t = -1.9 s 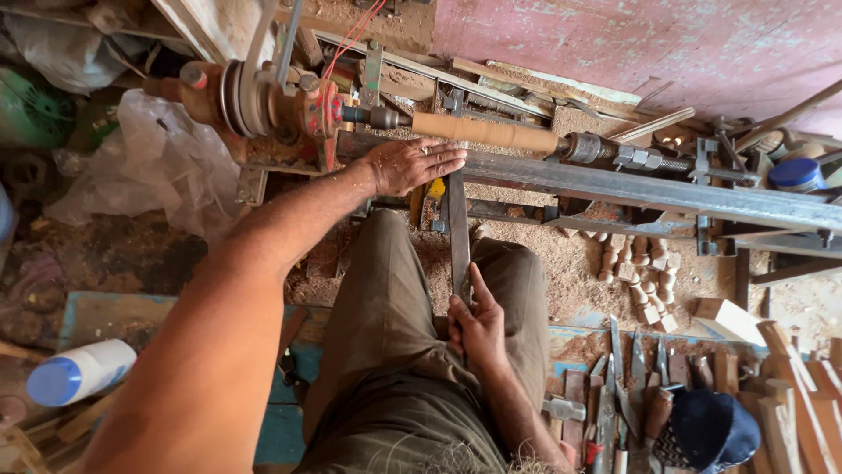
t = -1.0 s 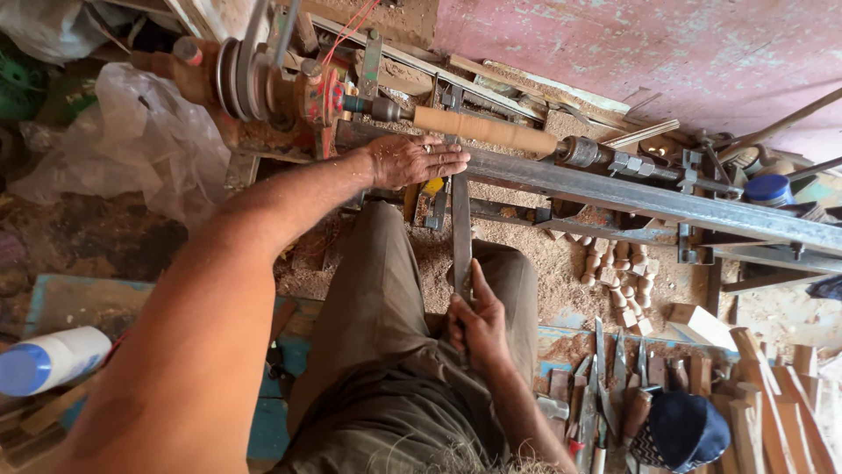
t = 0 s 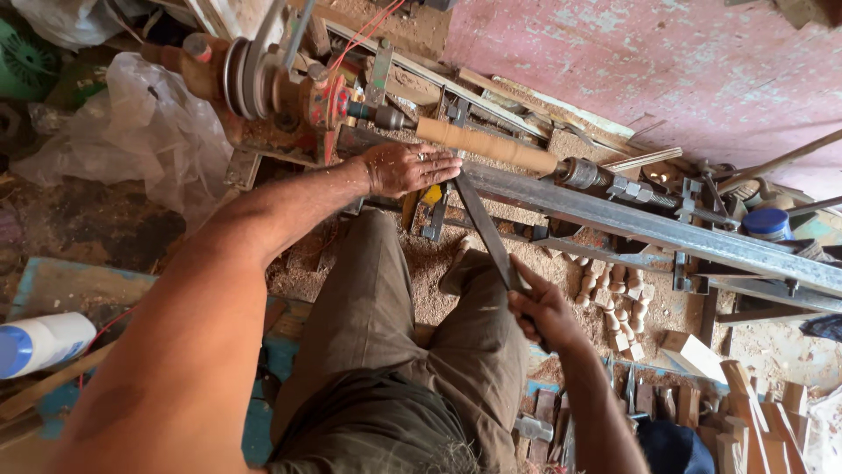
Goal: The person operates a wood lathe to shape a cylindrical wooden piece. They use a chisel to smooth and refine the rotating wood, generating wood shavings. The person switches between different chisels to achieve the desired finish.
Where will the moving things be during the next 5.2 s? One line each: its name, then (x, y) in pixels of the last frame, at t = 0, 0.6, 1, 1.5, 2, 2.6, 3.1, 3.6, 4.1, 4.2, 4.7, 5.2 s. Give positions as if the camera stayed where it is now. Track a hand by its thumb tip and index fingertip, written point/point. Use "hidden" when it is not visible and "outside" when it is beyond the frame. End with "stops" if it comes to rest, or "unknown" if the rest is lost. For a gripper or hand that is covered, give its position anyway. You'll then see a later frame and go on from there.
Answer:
long flat steel chisel: (489, 237) (428, 244) (442, 248) (463, 244) (426, 244) (455, 245) (477, 232) (431, 242) (430, 242) (440, 243) (458, 236) (474, 227)
left hand: (422, 176)/(457, 167) (414, 177)/(454, 168) (416, 174)/(450, 175) (407, 171)/(448, 170) (412, 169)/(449, 168) (420, 172)/(451, 164) (410, 168)/(448, 160) (412, 168)/(447, 160) (410, 165)/(442, 163) (409, 172)/(441, 164) (407, 169)/(440, 161) (402, 169)/(435, 158)
right hand: (510, 297)/(512, 258) (406, 308)/(438, 273) (436, 308)/(456, 273) (474, 305)/(487, 268) (405, 304)/(433, 273) (458, 304)/(472, 265) (499, 289)/(499, 251) (417, 303)/(441, 269) (421, 301)/(441, 265) (436, 301)/(453, 263) (472, 294)/(479, 256) (499, 277)/(495, 243)

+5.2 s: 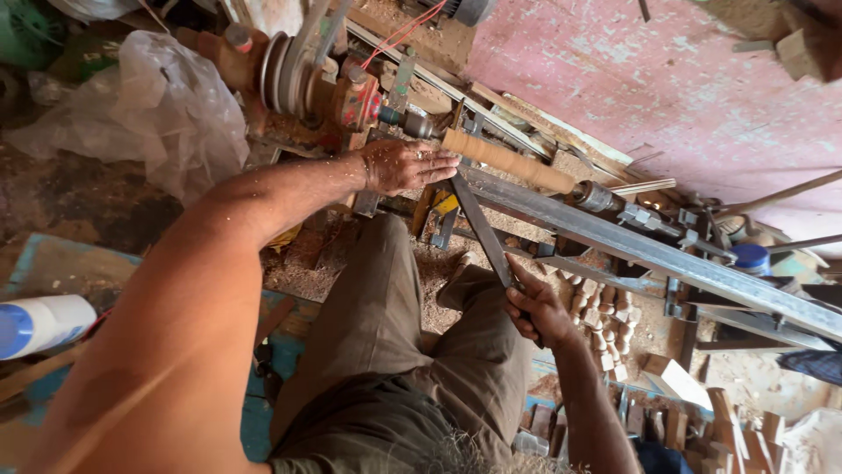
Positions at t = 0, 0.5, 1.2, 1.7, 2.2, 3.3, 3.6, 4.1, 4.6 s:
long flat steel chisel: (487, 240) (445, 251) (435, 249) (466, 250) (431, 249) (464, 256) (480, 256) (457, 263) (480, 264)
left hand: (419, 177)/(453, 169) (414, 176)/(452, 171) (425, 172)/(458, 173) (420, 175)/(454, 170) (411, 171)/(450, 171) (434, 178)/(471, 177) (434, 176)/(467, 174) (449, 186)/(483, 186) (449, 187)/(479, 183)
right hand: (509, 292)/(506, 257) (439, 314)/(458, 279) (418, 309)/(443, 278) (477, 306)/(485, 270) (414, 308)/(439, 276) (459, 317)/(476, 281) (489, 310)/(495, 273) (440, 318)/(465, 288) (482, 321)/(495, 285)

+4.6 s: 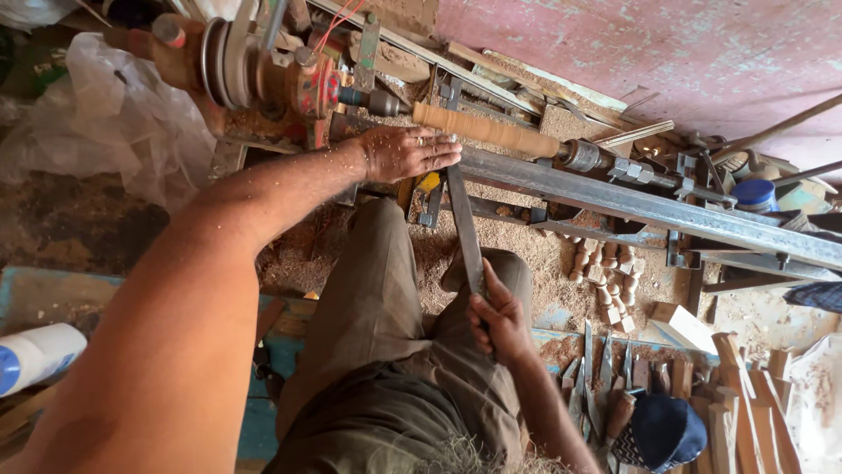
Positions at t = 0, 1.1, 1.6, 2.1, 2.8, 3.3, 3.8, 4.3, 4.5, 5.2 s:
long flat steel chisel: (467, 240) (470, 244) (492, 238) (487, 244) (489, 249) (510, 240) (487, 245) (478, 241) (503, 238) (460, 247)
left hand: (427, 162)/(458, 154) (441, 166)/(479, 163) (438, 164)/(476, 161) (439, 166)/(475, 168) (456, 167)/(491, 166) (460, 167)/(489, 161) (453, 164)/(484, 161) (459, 166)/(482, 158) (459, 160)/(477, 153) (447, 173)/(480, 171)
right hand: (474, 298)/(485, 259) (463, 307)/(482, 270) (509, 300)/(512, 262) (496, 304)/(505, 268) (491, 305)/(503, 271) (531, 294)/(529, 259) (495, 305)/(506, 270) (480, 304)/(495, 270) (523, 288)/(522, 254) (449, 305)/(472, 272)

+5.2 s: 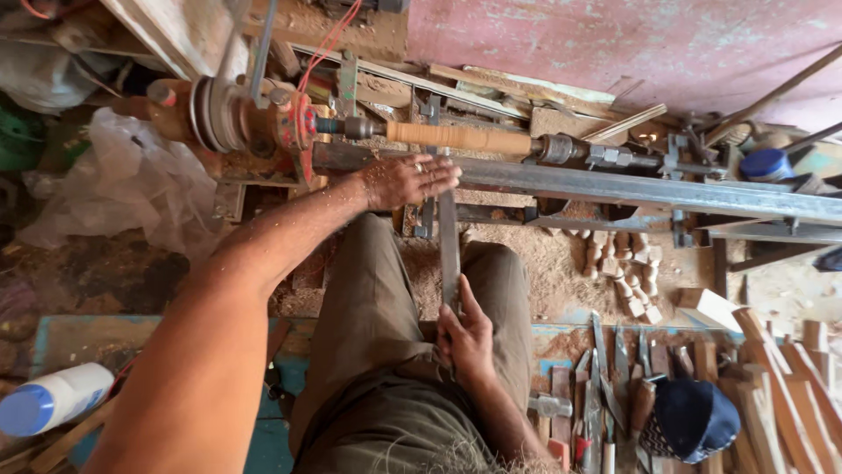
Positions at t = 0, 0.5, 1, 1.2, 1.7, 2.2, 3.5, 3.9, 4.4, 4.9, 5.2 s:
long flat steel chisel: (449, 253) (479, 254) (478, 260) (471, 255) (498, 251) (467, 253) (460, 249) (495, 245) (481, 248) (461, 251) (503, 268)
left hand: (429, 184)/(459, 178) (431, 175)/(485, 181) (442, 185)/(484, 188) (427, 193)/(476, 182) (436, 180)/(478, 179) (441, 183)/(479, 179) (442, 179)/(480, 172) (446, 186)/(475, 170) (443, 183)/(472, 171) (442, 199)/(479, 181) (457, 216)/(461, 212)
right hand: (442, 309)/(464, 275) (469, 311)/(493, 278) (472, 320)/(493, 286) (457, 313)/(479, 281) (507, 309)/(517, 274) (455, 311)/(478, 278) (443, 305)/(468, 273) (510, 302)/(515, 267) (484, 307)/(499, 271) (442, 309)/(470, 278) (484, 327)/(510, 296)

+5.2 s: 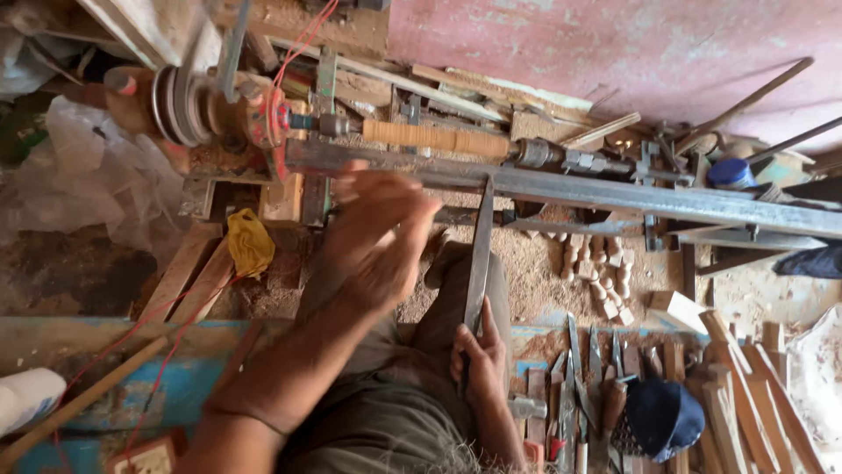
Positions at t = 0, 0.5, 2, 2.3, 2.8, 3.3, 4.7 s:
long flat steel chisel: (479, 270) hidden (485, 254) (500, 247) (489, 249) (496, 245) (507, 239)
left hand: (427, 217)/(431, 214) (153, 473)/(56, 473) (457, 179)/(496, 179) (466, 173)/(496, 176) (466, 172)/(492, 173) (442, 186)/(486, 173) (451, 189)/(481, 169)
right hand: (459, 330)/(485, 298) (493, 346)/(526, 318) (476, 304)/(496, 275) (507, 304)/(517, 272) (485, 305)/(502, 273) (500, 304)/(513, 271) (524, 294)/(529, 262)

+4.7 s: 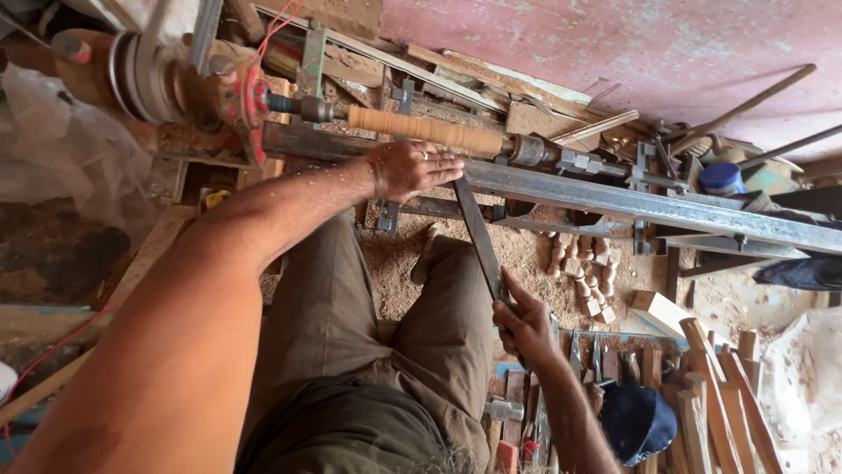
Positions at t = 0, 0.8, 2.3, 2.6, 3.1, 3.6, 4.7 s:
long flat steel chisel: (483, 246) (472, 248) (464, 252) (468, 248) (427, 248) (466, 255) (463, 257)
left hand: (429, 190)/(460, 171) (428, 183)/(460, 170) (390, 188)/(451, 174) (391, 190)/(449, 170) (402, 195)/(452, 168) (440, 176)/(473, 172) (442, 171)/(488, 177)
right hand: (496, 305)/(504, 271) (477, 311)/(488, 277) (470, 309)/(480, 275) (477, 307)/(487, 271) (407, 306)/(435, 278) (459, 314)/(478, 282) (443, 313)/(470, 285)

